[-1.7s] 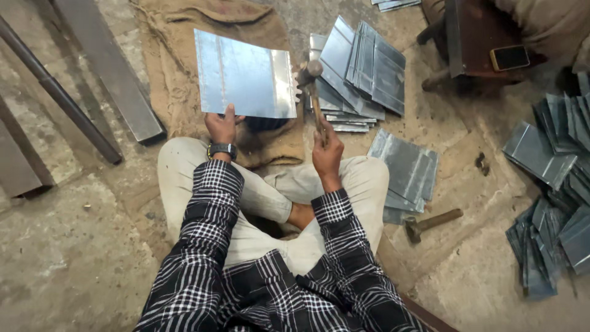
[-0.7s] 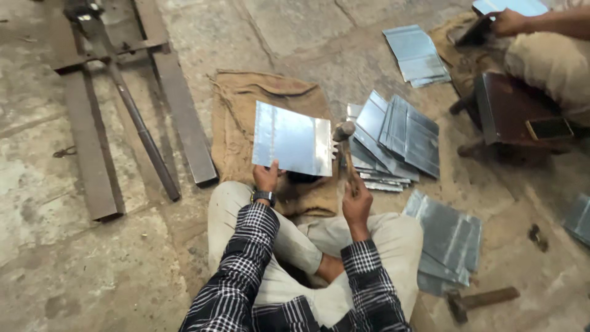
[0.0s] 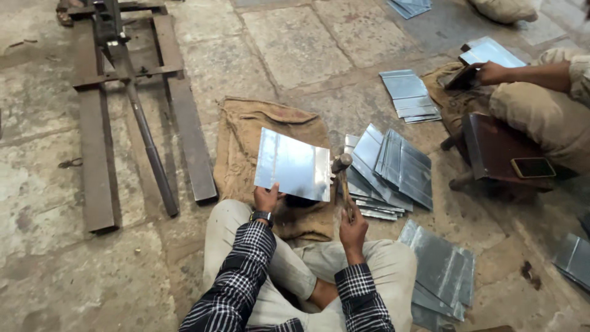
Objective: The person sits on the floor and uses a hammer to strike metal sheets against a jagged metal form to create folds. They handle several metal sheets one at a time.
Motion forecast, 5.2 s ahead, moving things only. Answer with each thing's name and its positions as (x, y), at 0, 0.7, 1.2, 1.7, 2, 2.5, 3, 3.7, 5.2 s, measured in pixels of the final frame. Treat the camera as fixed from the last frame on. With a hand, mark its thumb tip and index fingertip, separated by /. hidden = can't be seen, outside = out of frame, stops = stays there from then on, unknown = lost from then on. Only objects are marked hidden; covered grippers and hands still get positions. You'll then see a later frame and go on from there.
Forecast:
galvanized metal sheet: (293, 166) (291, 166) (290, 166) (290, 166) (289, 166) (291, 167) (293, 181) (300, 175) (298, 190)
wooden-handled hammer: (345, 184) (343, 178) (343, 182) (343, 180) (337, 185) (344, 203) (331, 222) (343, 220) (347, 190)
left hand: (279, 176)/(276, 171) (276, 182)/(273, 177) (274, 181)/(270, 175) (275, 182)/(271, 177) (275, 181)/(272, 176) (249, 171)/(263, 167) (280, 177)/(277, 173) (274, 187)/(289, 177) (274, 191)/(259, 170)
right hand: (343, 211)/(350, 198) (342, 208)/(348, 196) (341, 210)/(346, 199) (341, 209)/(347, 196) (338, 206)/(344, 194) (342, 220)/(348, 207) (328, 226)/(337, 213) (332, 225)/(343, 223) (340, 202)/(349, 187)

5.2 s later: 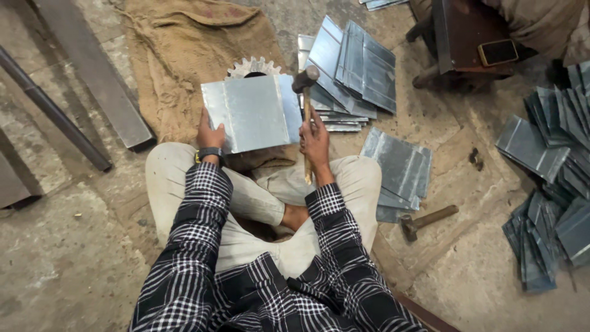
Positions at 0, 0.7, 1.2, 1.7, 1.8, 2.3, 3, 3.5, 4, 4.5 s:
wooden-handled hammer: (307, 107) (305, 111) (376, 88) (382, 72) (395, 83) (354, 63) (354, 57) (319, 72) (304, 77) (296, 102)
left hand: (224, 118)/(200, 96) (236, 118)/(220, 121) (239, 119)/(220, 125) (237, 115)/(217, 122) (236, 115)/(216, 122) (238, 114)/(220, 120) (235, 116)/(218, 121) (235, 116)/(217, 122) (232, 113)/(212, 117) (233, 107)/(214, 115)
right hand: (300, 121)/(309, 102) (300, 122)/(298, 139) (334, 109)/(324, 114) (352, 113)/(344, 116) (350, 111)/(345, 109) (340, 106)/(333, 118) (339, 99)/(330, 110) (318, 108)/(313, 118) (307, 102)/(308, 115) (303, 118)/(304, 124)

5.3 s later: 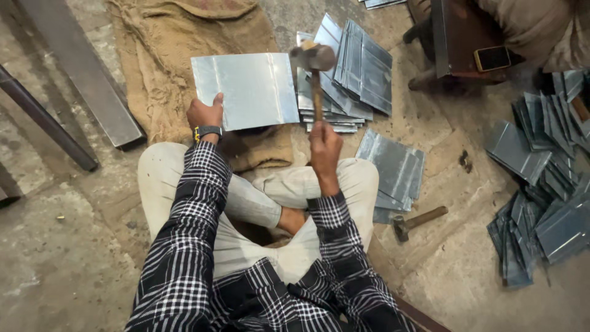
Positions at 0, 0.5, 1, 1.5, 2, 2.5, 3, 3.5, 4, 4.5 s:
galvanized metal sheet: (245, 91) (244, 88) (243, 83) (243, 80) (243, 78) (237, 70) (239, 68) (241, 69) (242, 70) (246, 80)
wooden-handled hammer: (315, 83) (299, 99) (308, 95) (354, 94) (334, 88) (302, 91) (288, 106) (335, 92) (328, 88) (334, 89)
left hand: (223, 93)/(202, 102) (222, 91)/(201, 101) (221, 81)/(200, 94) (219, 78)/(199, 92) (216, 72)/(196, 86) (212, 66)/(191, 80) (215, 64)/(190, 75) (217, 64)/(194, 78) (217, 65)/(191, 73) (221, 76)/(197, 83)
right hand: (317, 125)/(312, 135) (303, 124)/(302, 134) (305, 123)/(303, 130) (326, 131)/(320, 135) (325, 136)/(319, 144) (308, 127)/(305, 138) (298, 130)/(298, 141) (314, 122)/(310, 116) (315, 123)/(309, 127) (322, 125)/(313, 129)

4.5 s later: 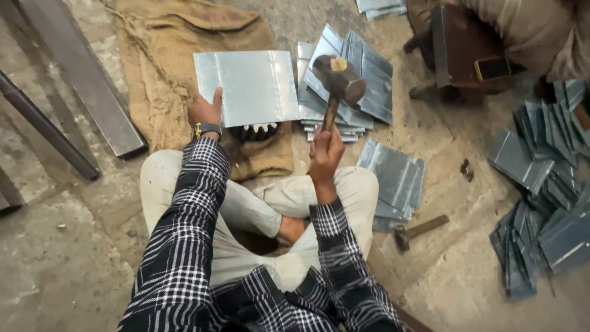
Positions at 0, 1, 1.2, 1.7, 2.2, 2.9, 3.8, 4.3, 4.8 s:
galvanized metal sheet: (247, 89) (250, 105) (250, 110) (248, 111) (249, 113) (246, 120) (233, 108) stops
wooden-handled hammer: (335, 99) (308, 99) (323, 94) (340, 93) (324, 86) (318, 83) (320, 78) (296, 94) (293, 96)
left hand: (223, 84)/(199, 92) (228, 101)/(207, 112) (227, 108)/(206, 120) (225, 108)/(206, 118) (226, 111)/(205, 117) (221, 119)/(202, 126) (207, 106)/(188, 116) (203, 110)/(185, 120) (204, 110)/(184, 121)
right hand: (323, 134)/(313, 138) (309, 132)/(305, 142) (313, 130)/(305, 136) (328, 133)/(318, 141) (320, 127)/(311, 135) (310, 120)/(306, 125) (317, 114)/(313, 116) (304, 111)/(311, 97) (296, 110)/(302, 98)

